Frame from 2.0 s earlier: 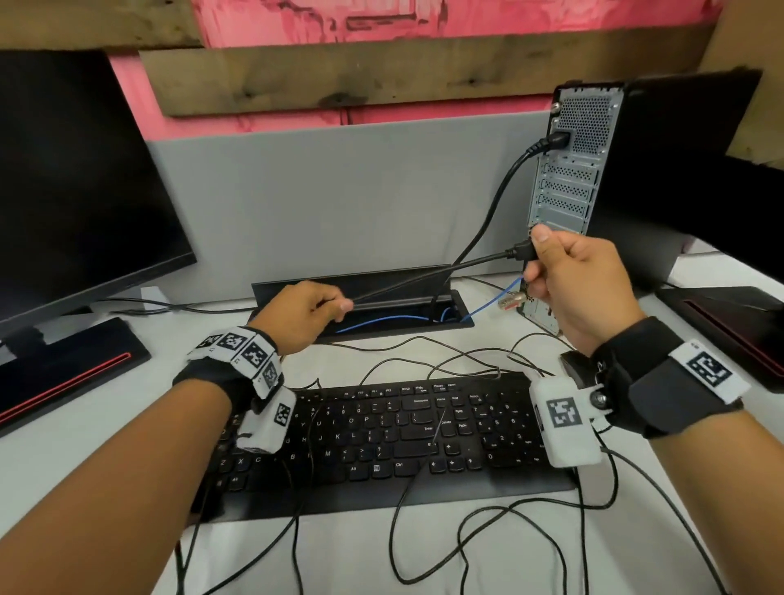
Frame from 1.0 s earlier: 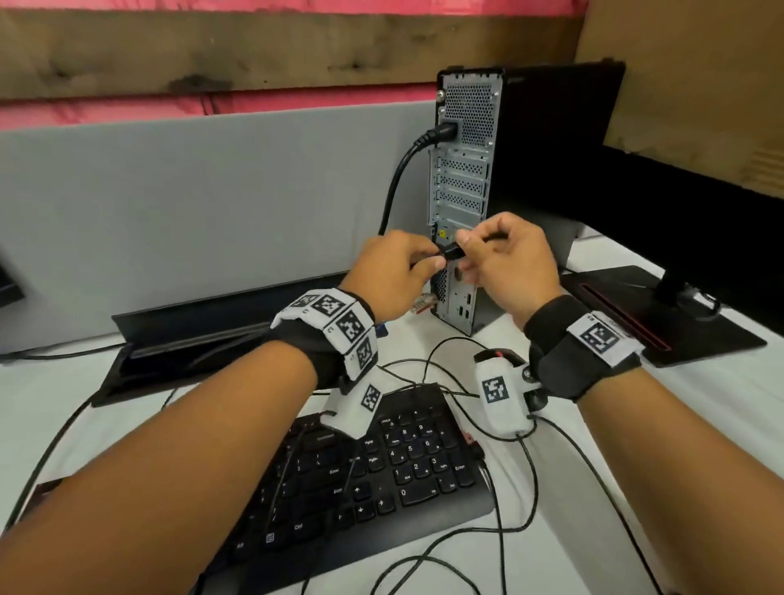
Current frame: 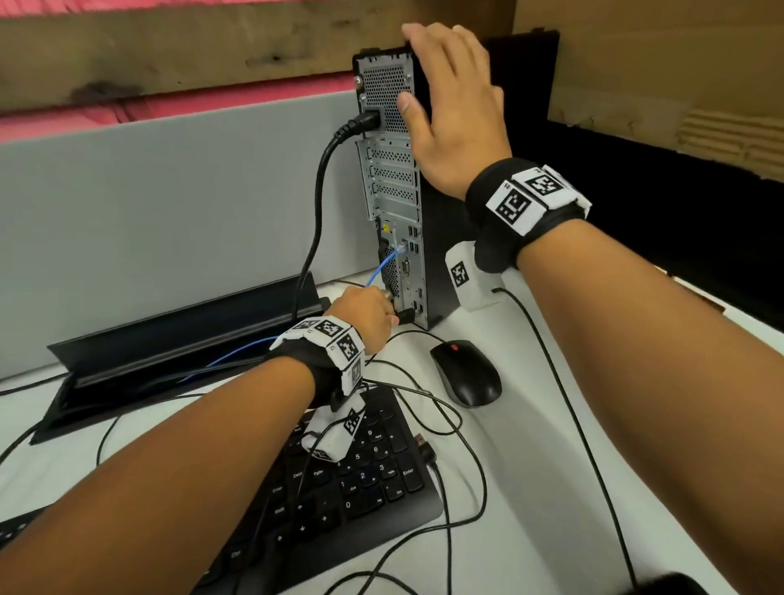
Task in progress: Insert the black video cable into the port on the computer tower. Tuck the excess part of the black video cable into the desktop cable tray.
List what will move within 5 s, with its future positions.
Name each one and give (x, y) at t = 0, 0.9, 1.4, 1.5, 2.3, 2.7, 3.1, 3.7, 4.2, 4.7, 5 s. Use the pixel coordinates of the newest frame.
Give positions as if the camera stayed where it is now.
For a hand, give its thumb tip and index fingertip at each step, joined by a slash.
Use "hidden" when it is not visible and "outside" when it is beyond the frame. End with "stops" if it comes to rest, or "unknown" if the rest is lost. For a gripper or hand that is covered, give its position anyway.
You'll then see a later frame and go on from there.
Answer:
black video cable: (404, 317) (408, 311) (411, 311) (413, 311) (413, 311) (348, 341) stops
black video cable with adapter: (17, 443) (17, 443) (17, 443) (17, 443) (17, 443) (17, 443) (17, 443) outside outside (49, 276) (144, 243)
left hand: (394, 314)/(388, 326) (393, 311)/(388, 314) (396, 312)/(388, 315) (400, 314)/(391, 318) (397, 301)/(388, 313) (187, 327)/(201, 334) outside/(1, 449) outside outside (13, 319)/(2, 353) (44, 338)/(49, 347)
right hand: (412, 90)/(416, 28) (413, 94)/(415, 32) (412, 93)/(416, 39) (411, 93)/(413, 42) (409, 95)/(414, 29) (269, 258)/(273, 262) (24, 591)/(66, 559) outside outside (29, 288)/(58, 262) (205, 187)/(216, 195)

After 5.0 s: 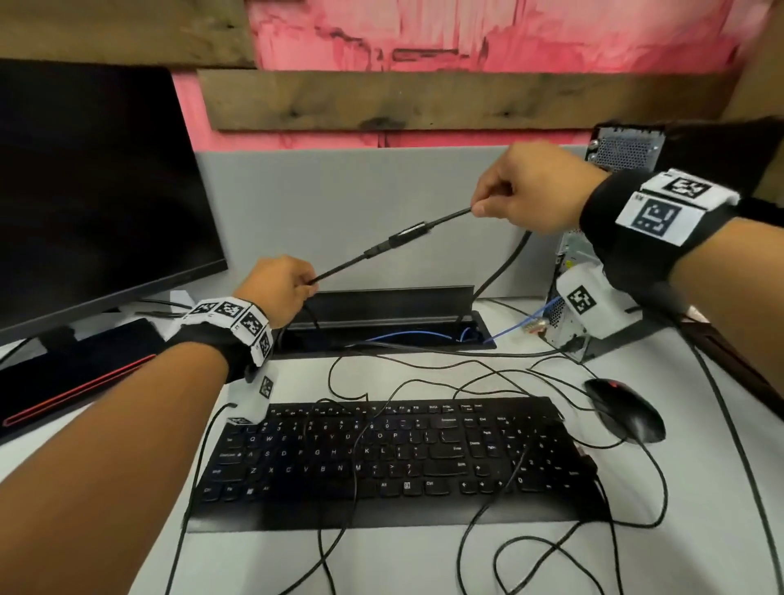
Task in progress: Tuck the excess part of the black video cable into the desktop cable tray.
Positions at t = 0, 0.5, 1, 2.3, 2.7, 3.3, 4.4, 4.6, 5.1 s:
black video cable with adapter: (404, 236) (453, 270) (486, 304) (548, 324) (555, 339) (559, 342) (556, 345) (557, 344) (451, 370)
left hand: (312, 286)/(311, 292) (311, 299)/(308, 308) (413, 325)/(444, 319) (554, 328)/(546, 329) (559, 335)/(549, 326) (561, 338)/(551, 339) (555, 342)/(564, 337) (558, 340)/(564, 335) (534, 306)/(534, 314)
right hand: (476, 206)/(477, 213) (585, 238)/(586, 245) (621, 260)/(619, 257) (627, 176)/(668, 113) (629, 175)/(661, 123) (624, 173)/(659, 122) (618, 172)/(645, 144) (616, 171)/(648, 140) (620, 202)/(649, 156)

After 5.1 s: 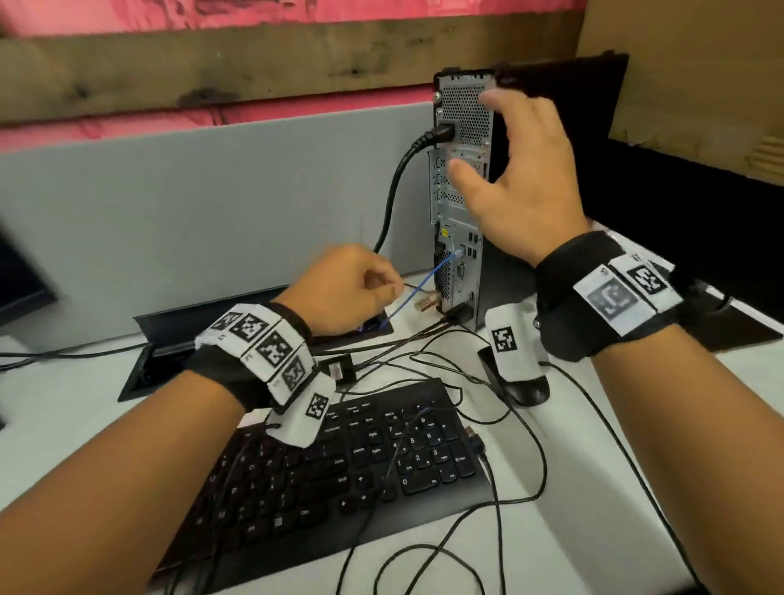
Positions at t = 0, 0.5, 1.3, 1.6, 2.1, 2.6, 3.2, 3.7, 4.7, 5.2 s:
black video cable with adapter: (337, 369) (337, 369) (325, 380) (308, 360) (287, 316) (304, 328) (293, 343) (292, 351) stops
left hand: (400, 288)/(403, 296) (259, 371)/(272, 370) (184, 363)/(215, 338) (212, 339)/(216, 334) (256, 360)/(245, 364) (253, 355)/(270, 353) (237, 343)/(243, 342) (244, 352)/(249, 362) (269, 343)/(252, 362) (270, 347)/(256, 366)
right hand: (456, 161)/(480, 105) (343, 401)/(340, 375) (319, 385)/(307, 364) (311, 377)/(297, 349) (321, 331)/(314, 307) (333, 331)/(335, 321) (342, 333)/(342, 326) (339, 334)/(340, 330) (301, 336)/(333, 331) (297, 340)/(331, 346)

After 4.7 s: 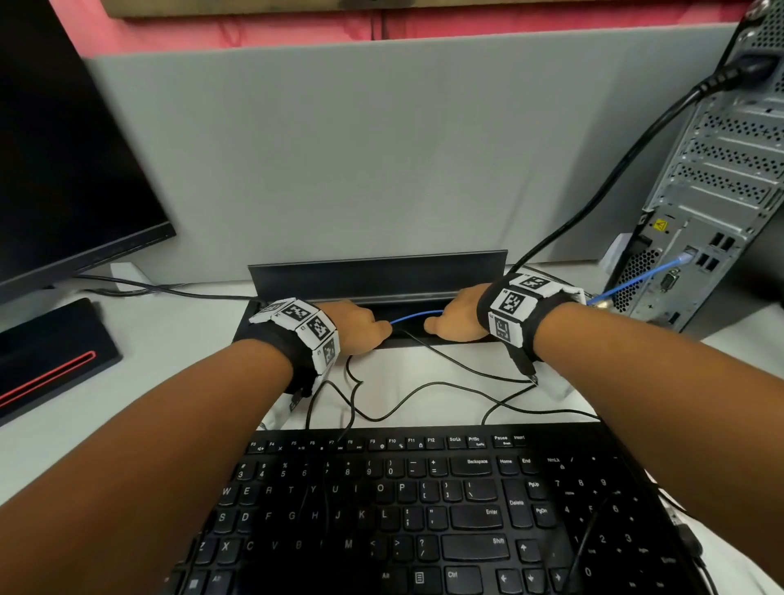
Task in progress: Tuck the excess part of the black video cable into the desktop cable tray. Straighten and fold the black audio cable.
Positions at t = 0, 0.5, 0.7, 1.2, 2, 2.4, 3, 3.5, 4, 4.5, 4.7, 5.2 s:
black video cable with adapter: (410, 331) (406, 329) (406, 329) (401, 331) hidden hidden hidden (571, 343) stops
thin black cable: (331, 454) (331, 454) (331, 454) (331, 454) (331, 454) (331, 454) (331, 454) (331, 454) (331, 454) (321, 463) (320, 335) (389, 358)
left hand: (387, 321)/(365, 339) (386, 325)/(364, 341) (386, 324)/(364, 340) (386, 323)/(363, 341) (394, 308)/(372, 308) (379, 294)/(358, 317) (365, 373)/(375, 369) (305, 473)/(334, 433) (95, 510)/(130, 470) outside (292, 483)/(312, 490) (341, 523)/(317, 543)
right hand: (422, 320)/(452, 316) (419, 323)/(450, 335) (414, 322)/(459, 337) (411, 321)/(446, 314) (451, 298)/(474, 318) (460, 287)/(480, 308) (516, 402)/(511, 404) outside/(420, 558) outside/(416, 548) outside/(400, 556) outside/(340, 573) (411, 508)/(436, 560)

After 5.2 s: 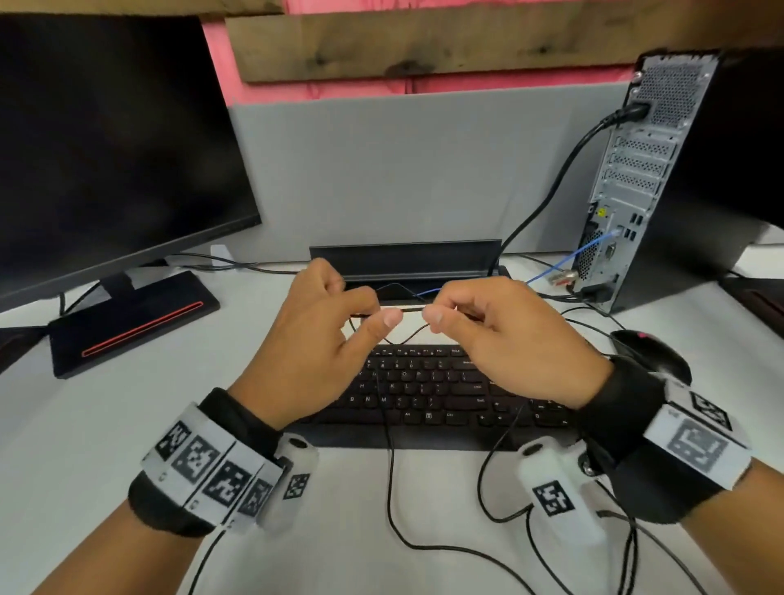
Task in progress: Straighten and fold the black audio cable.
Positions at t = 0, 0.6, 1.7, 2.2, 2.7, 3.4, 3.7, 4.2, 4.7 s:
thin black cable: (412, 309) (433, 267) (388, 249) (424, 243) (476, 300) (456, 258) (493, 245) (459, 336) (499, 361)
left hand: (393, 311)/(379, 335) (306, 278)/(298, 315) (256, 190)/(252, 237) (314, 249)/(317, 265) (379, 266)/(382, 277) (369, 262)/(370, 281) (355, 268)/(359, 276) (377, 260)/(385, 273) (477, 312)/(478, 274)
right hand: (426, 307)/(437, 336) (560, 248)/(565, 274) (521, 298)/(547, 305) (605, 231)/(598, 239) (633, 272)/(666, 291) (562, 215)/(605, 263) (667, 205)/(700, 227) (547, 223)/(602, 262) (471, 268)/(498, 304)

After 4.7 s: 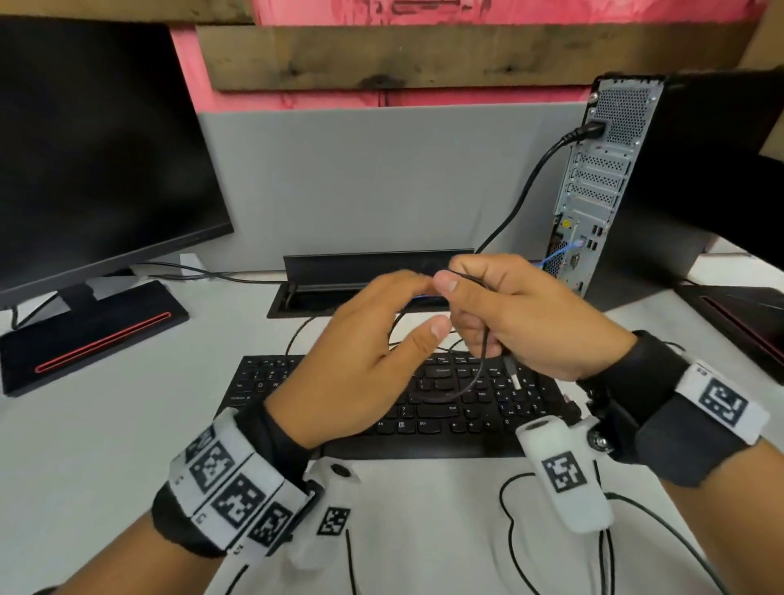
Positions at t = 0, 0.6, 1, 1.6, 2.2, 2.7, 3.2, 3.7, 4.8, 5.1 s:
thin black cable: (472, 368) (463, 354) (457, 340) (441, 289) (443, 314) (435, 340) (442, 335) (451, 342) (438, 245) (472, 305)
left hand: (443, 321)/(445, 284) (412, 310)/(408, 329) (404, 297)/(414, 322) (387, 302)/(408, 305) (418, 310)/(413, 311) (409, 294)/(423, 309) (433, 303)/(440, 314) (414, 294)/(419, 292) (374, 275)/(397, 270) (432, 355)/(450, 357)
right hand: (437, 278)/(464, 313) (444, 299)/(459, 317) (454, 296)/(474, 317) (484, 258)/(496, 288) (416, 343)/(437, 350) (448, 275)/(458, 314) (439, 295)/(446, 330) (450, 260)/(465, 303) (503, 244)/(483, 254) (479, 261)/(445, 271)

